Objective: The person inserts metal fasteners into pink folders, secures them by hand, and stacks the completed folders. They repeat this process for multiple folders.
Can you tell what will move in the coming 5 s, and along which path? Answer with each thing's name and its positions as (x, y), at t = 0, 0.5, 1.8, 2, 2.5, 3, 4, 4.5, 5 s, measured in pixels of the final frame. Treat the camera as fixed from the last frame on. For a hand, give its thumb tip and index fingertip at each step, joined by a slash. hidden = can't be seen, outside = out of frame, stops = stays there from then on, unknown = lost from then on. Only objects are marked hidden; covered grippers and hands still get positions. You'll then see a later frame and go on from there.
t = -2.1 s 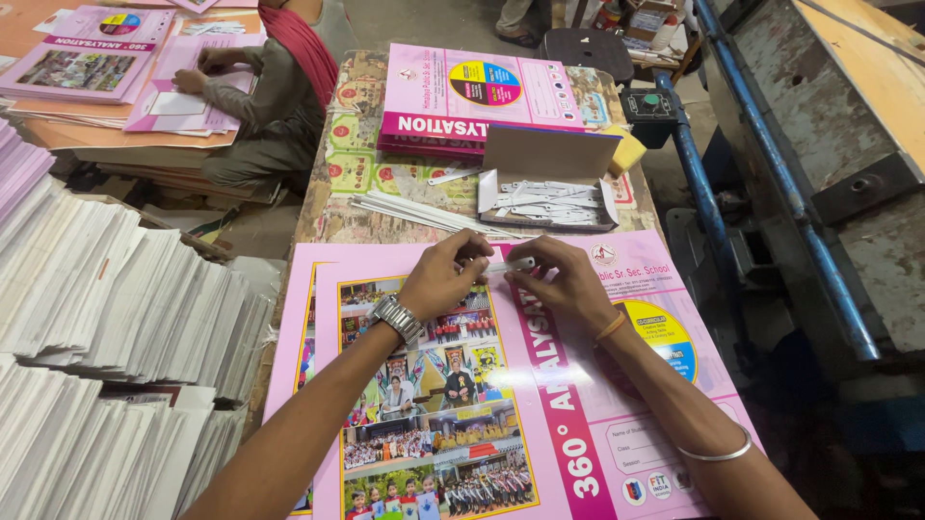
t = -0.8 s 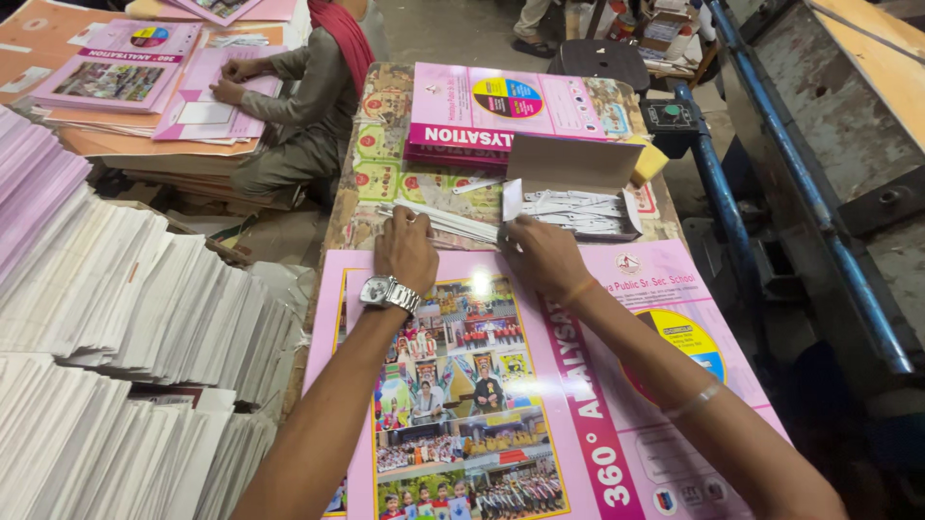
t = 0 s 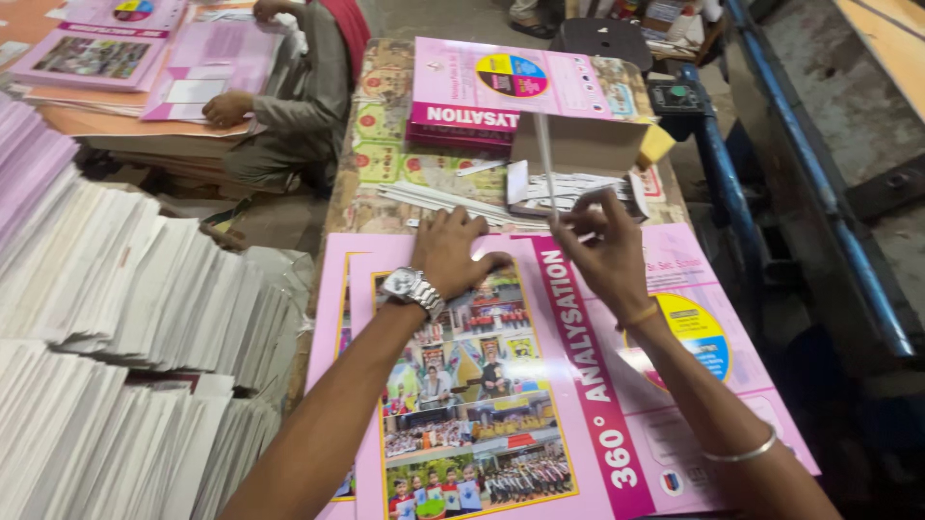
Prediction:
thin white fastener prong strip: (548, 170) (515, 220) (535, 234) (534, 231) (535, 242) (533, 238) (545, 242) (593, 196) (588, 291)
left hand: (509, 259)/(483, 235) (522, 238)/(520, 238) (505, 250)/(486, 235) (504, 242)/(487, 231) (499, 240)/(487, 228) (497, 232)/(490, 224) (510, 217)/(485, 217) (543, 227)/(523, 222) (555, 224)/(524, 219)
right hand: (554, 224)/(573, 213) (533, 263)/(538, 246) (561, 246)/(563, 238) (556, 245)/(560, 236) (549, 256)/(542, 243) (552, 253)/(540, 242) (556, 256)/(550, 242) (595, 266)/(581, 248) (564, 286)/(561, 281)

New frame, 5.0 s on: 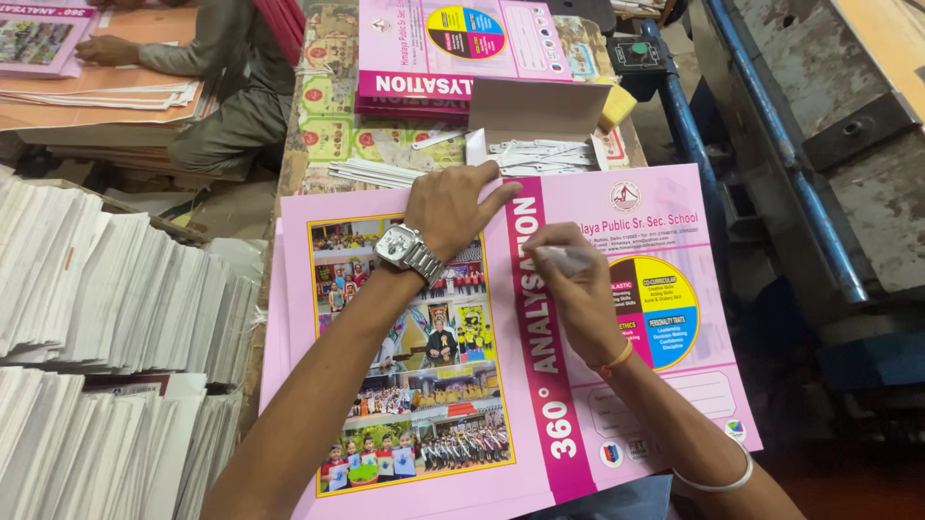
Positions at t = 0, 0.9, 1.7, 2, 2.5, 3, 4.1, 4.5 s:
thin white fastener prong strip: (556, 257) (569, 291) (513, 344) (531, 330) (513, 312) stops
left hand: (520, 190)/(489, 187) (523, 186)/(497, 180) (528, 183)/(502, 169) stops
right hand: (531, 254)/(528, 249) (519, 298)/(517, 286) (520, 378)/(513, 326) (515, 309)/(529, 276) (518, 329)/(531, 311) (520, 340)/(535, 331) (520, 353)/(514, 331) (518, 361)/(511, 345)

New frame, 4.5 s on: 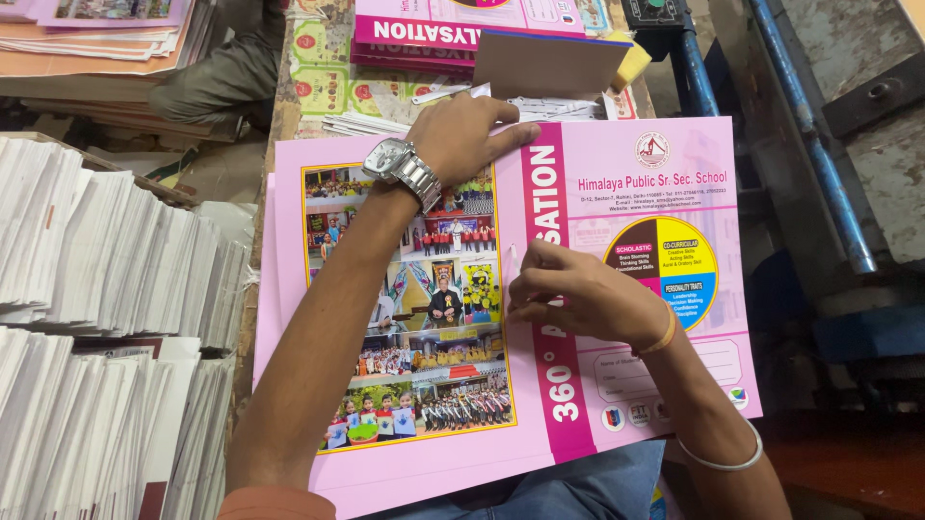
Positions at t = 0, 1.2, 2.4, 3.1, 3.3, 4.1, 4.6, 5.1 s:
pink printed folder: (510, 300) (530, 241) (481, 436) (462, 340) (474, 329) (504, 288) (496, 247) (503, 247)
thin white fastener prong strip: (513, 272) (575, 241) (457, 512) (475, 384) hidden hidden hidden hidden
left hand: (536, 132)/(514, 123) outside/(565, 0) (516, 198)/(510, 194) (481, 157)/(480, 168) (494, 174)/(494, 167) (527, 187)/(516, 163) (534, 231)/(526, 220) (501, 228)/(513, 172)
right hand: (522, 322)/(515, 305) (559, 274)/(605, 227) (668, 239)/(574, 227) (571, 372)/(547, 331) (511, 413)/(483, 389) (552, 355)/(543, 335) (544, 339)/(533, 320) (537, 341)/(515, 316)

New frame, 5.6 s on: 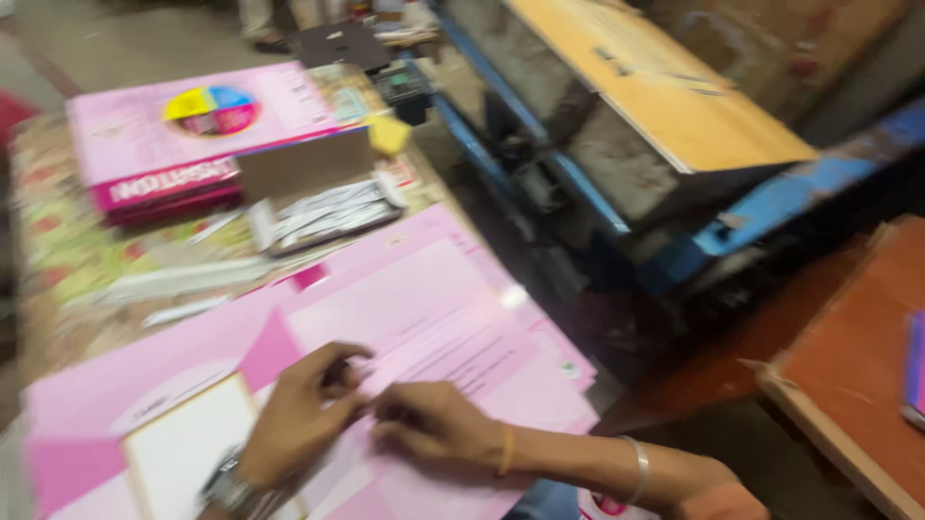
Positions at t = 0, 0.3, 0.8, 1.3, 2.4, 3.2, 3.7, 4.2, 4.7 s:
pink printed folder: (332, 419) (352, 442) (356, 439) stops
thin white fastener prong strip: hidden hidden hidden (379, 428) (391, 432) (389, 458) hidden hidden hidden
white fastener bar with holes: (188, 309) (188, 309) (188, 309) (188, 309) (254, 310) (373, 416) (374, 421) (390, 438) (400, 423)
left hand: (365, 393)/(367, 355) (357, 388)/(351, 365) (347, 374)/(336, 368) (353, 368)/(343, 359) (340, 378)/(344, 366) (343, 388)/(341, 379) (344, 391)/(345, 354) (378, 454)/(387, 394) (385, 441)/(395, 404)
right hand: (379, 436)/(381, 422) (388, 476)/(380, 452) (381, 458)/(383, 449) (336, 364)/(337, 354) (260, 316)/(260, 301) (364, 403)/(375, 394) (360, 408)/(376, 399) (375, 401)/(376, 379) (402, 384)/(400, 379)

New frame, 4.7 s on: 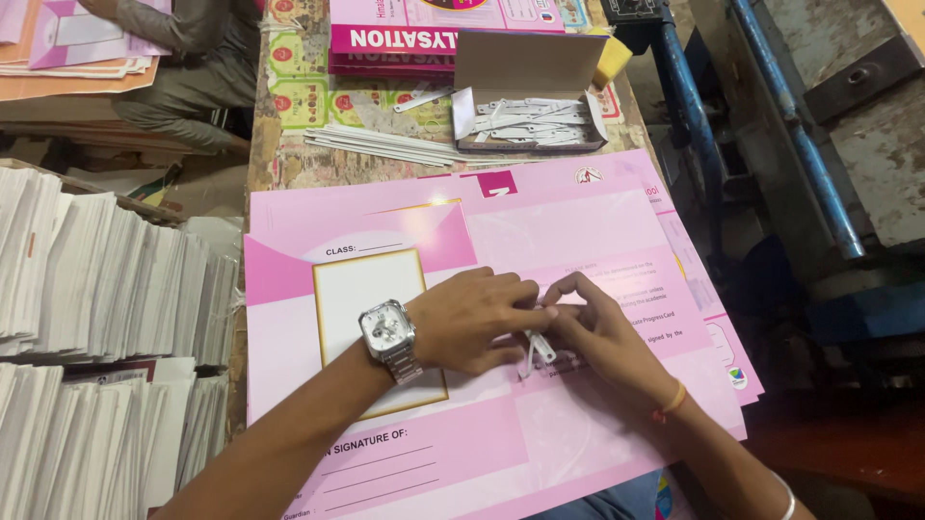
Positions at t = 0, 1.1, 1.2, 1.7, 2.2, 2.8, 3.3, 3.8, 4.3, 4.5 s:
white fastener bar with holes: (539, 345) (532, 334) (533, 336) (526, 344) (517, 335) (506, 325) (514, 338) (515, 339) (509, 333) (510, 334)
left hand: (518, 355)/(540, 326) (518, 340)/(513, 328) (518, 342)/(511, 330) (514, 357)/(508, 342) (519, 363)/(508, 342) (501, 286)/(493, 282) (511, 305)/(497, 289) (512, 307)/(494, 295) stops
right hand: (551, 309)/(545, 305) (534, 368)/(565, 362) (534, 369)/(563, 360) (535, 368)/(537, 356) (534, 350)/(537, 344) (524, 358)/(526, 344) (538, 366)/(539, 348) (534, 374)/(538, 366) (521, 381)/(534, 383) (521, 385)/(528, 375)

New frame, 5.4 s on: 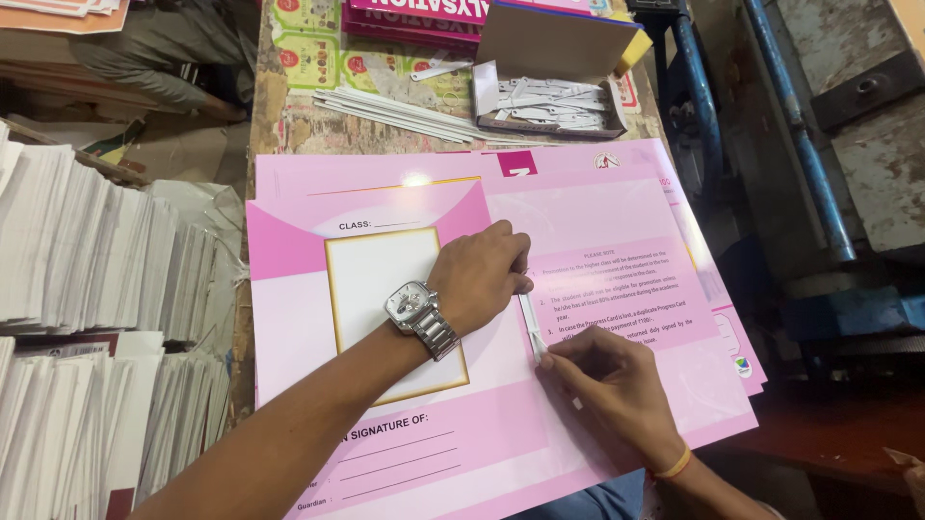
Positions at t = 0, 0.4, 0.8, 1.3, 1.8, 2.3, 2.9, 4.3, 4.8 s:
thin white fastener prong strip: (536, 341) (534, 323) (534, 328) (533, 320) (533, 334) (533, 323) stops
left hand: (530, 287)/(511, 275) (531, 285)/(514, 276) (532, 286)/(515, 276) (524, 271)/(517, 268) (518, 284)/(514, 275) (515, 282)/(506, 267) (514, 279)/(500, 253) stops
right hand: (549, 362)/(549, 357) (534, 338)/(549, 327) (537, 372)/(536, 311) (530, 334)/(547, 301) (536, 315)/(541, 294) (526, 287)/(522, 268) (525, 269)/(520, 269) (527, 277)/(534, 277) (526, 272)/(536, 276)

